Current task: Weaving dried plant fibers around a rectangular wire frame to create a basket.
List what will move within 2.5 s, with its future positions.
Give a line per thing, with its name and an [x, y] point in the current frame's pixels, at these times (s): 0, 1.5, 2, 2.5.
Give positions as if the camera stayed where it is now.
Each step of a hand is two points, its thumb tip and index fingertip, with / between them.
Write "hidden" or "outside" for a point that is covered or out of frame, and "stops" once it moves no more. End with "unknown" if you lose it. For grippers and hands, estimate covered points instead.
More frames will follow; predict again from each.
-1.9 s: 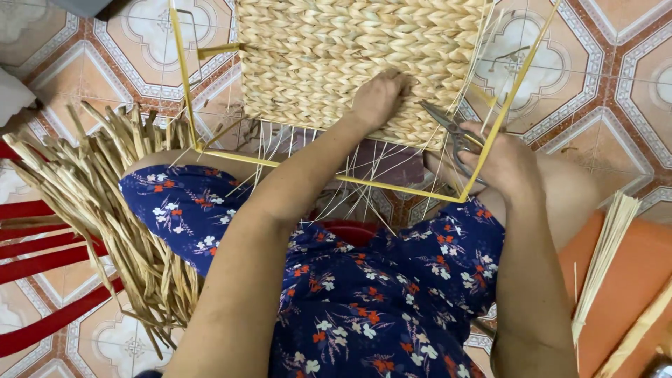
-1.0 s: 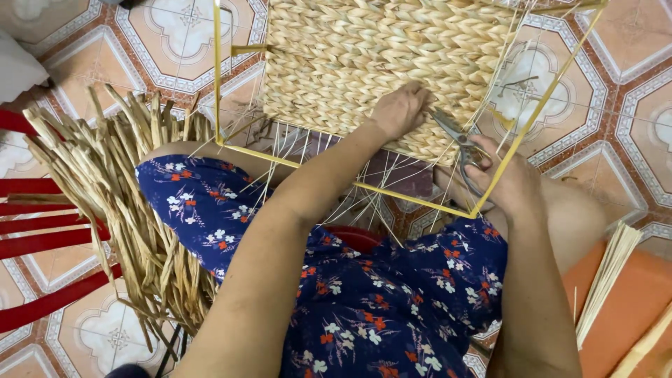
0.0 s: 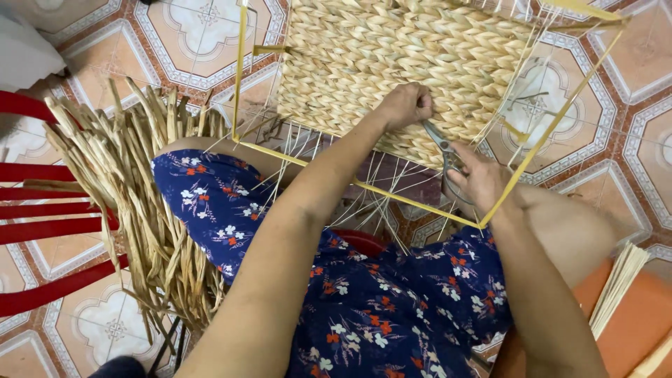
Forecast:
rectangular wire basket frame with woven panel: [399, 79] [375, 83] stops
metal scissors: [445, 150] [607, 331] [579, 341] outside
left hand: [426, 115]/[424, 110] [212, 143]/[196, 123] [237, 136]/[223, 114] [239, 130]/[233, 114]
right hand: [449, 174]/[453, 143] [598, 329]/[624, 320] [581, 330]/[611, 320] [493, 198]/[517, 179]

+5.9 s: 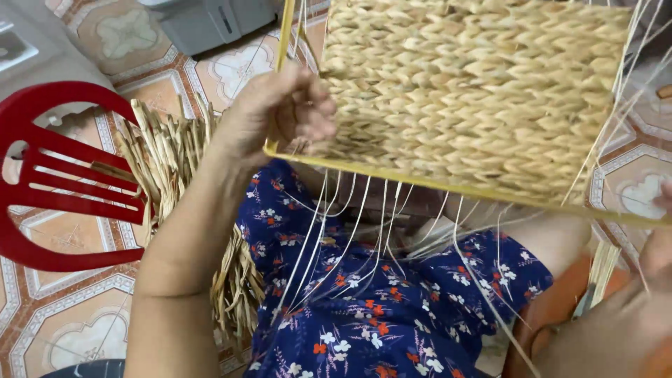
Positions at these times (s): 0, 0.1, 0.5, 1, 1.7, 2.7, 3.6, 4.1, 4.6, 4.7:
rectangular wire basket frame with woven panel: [467, 100] [448, 80] [409, 56] [433, 74] [429, 104] [442, 161] [452, 157] [451, 154] [445, 147] [443, 145]
left hand: [279, 69]/[303, 107] [328, 82]/[341, 87] [425, 179]/[460, 172] [492, 209]/[523, 180] [332, 146]/[324, 125] [319, 157]/[310, 135] [339, 168]/[334, 137] [363, 126]/[359, 130] [361, 145]/[358, 136] [359, 149]/[361, 143]

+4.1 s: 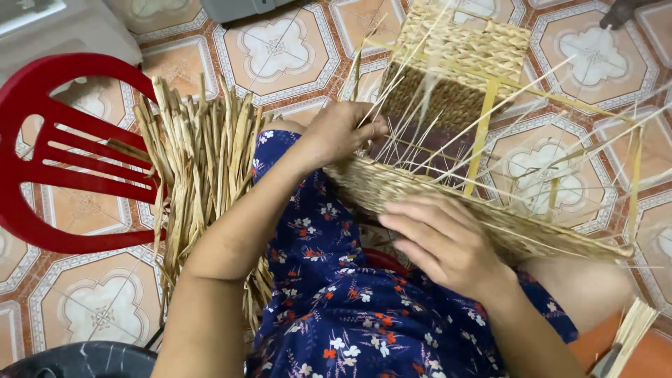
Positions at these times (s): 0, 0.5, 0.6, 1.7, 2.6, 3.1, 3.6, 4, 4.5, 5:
rectangular wire basket frame with woven panel: [483, 173] [476, 162] [474, 159] [469, 173] [466, 171] [462, 171] stops
left hand: [385, 127]/[380, 130] [382, 150]/[379, 138] [380, 155]/[382, 145] [390, 213]/[403, 168] [409, 175]/[382, 96] [425, 214]/[412, 184] [420, 222]/[415, 208] [421, 217]/[409, 204] [421, 219]/[409, 203] [422, 212]/[413, 206]
right hand: [401, 239]/[395, 215] [382, 190]/[376, 155] [382, 194]/[374, 161] [398, 201]/[394, 185] [445, 186]/[453, 170] [441, 200]/[464, 167] [442, 226]/[443, 223] [479, 241]/[470, 238] [485, 227]/[479, 222] [448, 162]/[471, 126]

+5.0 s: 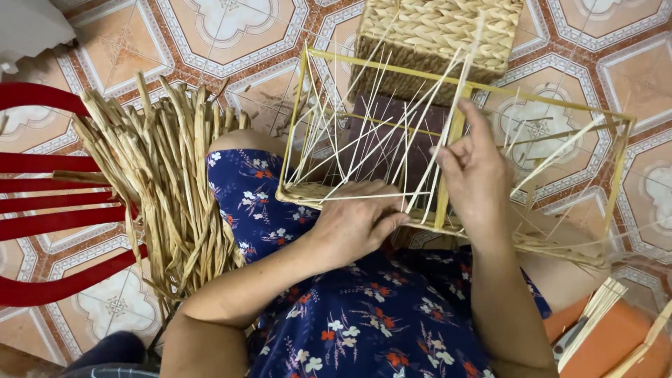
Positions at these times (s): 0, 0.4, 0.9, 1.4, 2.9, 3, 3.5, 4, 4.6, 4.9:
left hand: [407, 220]/[396, 212] [406, 212]/[392, 209] [403, 200]/[394, 199] [396, 214]/[404, 161] [389, 205]/[401, 181] [393, 203]/[404, 178] [389, 200]/[406, 157] [305, 206]/[294, 192] [316, 162]/[303, 168] [393, 271]/[400, 256]
right hand: [439, 148]/[464, 103] [457, 154]/[473, 122] [415, 212]/[420, 189] [401, 214]/[415, 182] [401, 215]/[434, 164] [401, 215]/[433, 165] [402, 216]/[433, 168] [402, 215]/[428, 171] [400, 215]/[431, 168] [411, 231]/[437, 183]

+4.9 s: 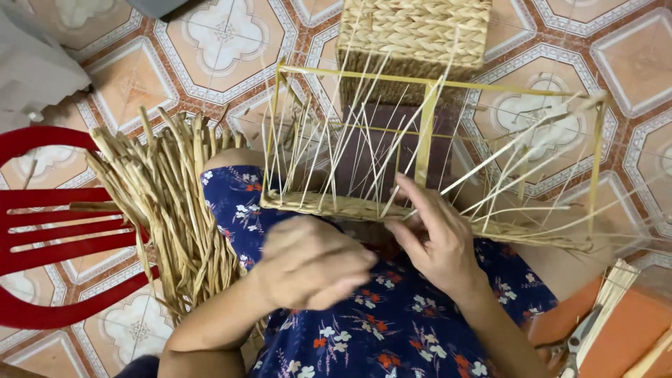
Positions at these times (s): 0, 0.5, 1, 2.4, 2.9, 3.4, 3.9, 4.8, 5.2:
rectangular wire basket frame with woven panel: [425, 163] [424, 163] [424, 161] [421, 161] [416, 165] [416, 164] [415, 163] [414, 165] [410, 160]
left hand: [362, 262]/[361, 245] [412, 211]/[422, 196] [430, 222]/[429, 207] [421, 240]/[430, 239] [426, 223]/[424, 211] [417, 209]/[421, 185] [433, 232]/[424, 213] [425, 232]/[426, 228] [434, 217]/[436, 187]
right hand: [387, 225]/[402, 174] [471, 242]/[483, 215] [445, 188]/[464, 155] [441, 256]/[438, 242] [450, 170]/[449, 144] [435, 156]/[447, 125] [450, 156]/[446, 140] [452, 231]/[441, 212] [447, 206]/[463, 193]

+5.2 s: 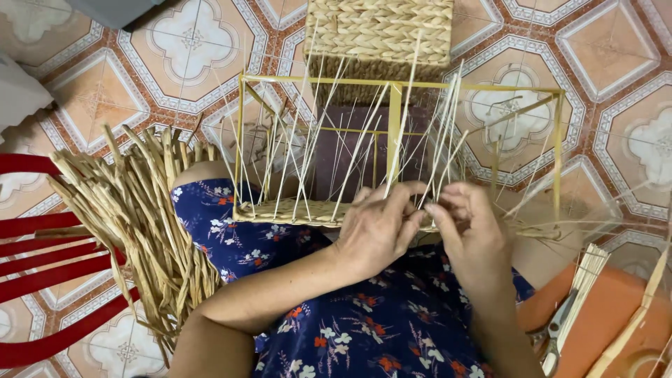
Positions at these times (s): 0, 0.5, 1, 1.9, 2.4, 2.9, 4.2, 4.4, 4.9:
rectangular wire basket frame with woven panel: [394, 160] [395, 156] [393, 155] [395, 158] [390, 155] [389, 149] [382, 147] [384, 151] [387, 148]
left hand: [422, 215]/[422, 185] [419, 202]/[411, 143] [435, 220]/[429, 144] [437, 213]/[421, 143] [434, 210]/[427, 151] [451, 271]/[468, 263] [471, 218]/[483, 207] [484, 222]/[487, 208] [489, 227]/[477, 207]
right hand: [435, 203]/[450, 188] [430, 181]/[441, 165] [451, 184]/[458, 170] [486, 203]/[486, 191] [472, 194]/[486, 173] [466, 184]/[476, 168] [497, 162]/[499, 152] [494, 161]/[508, 143] [535, 187]/[564, 157]

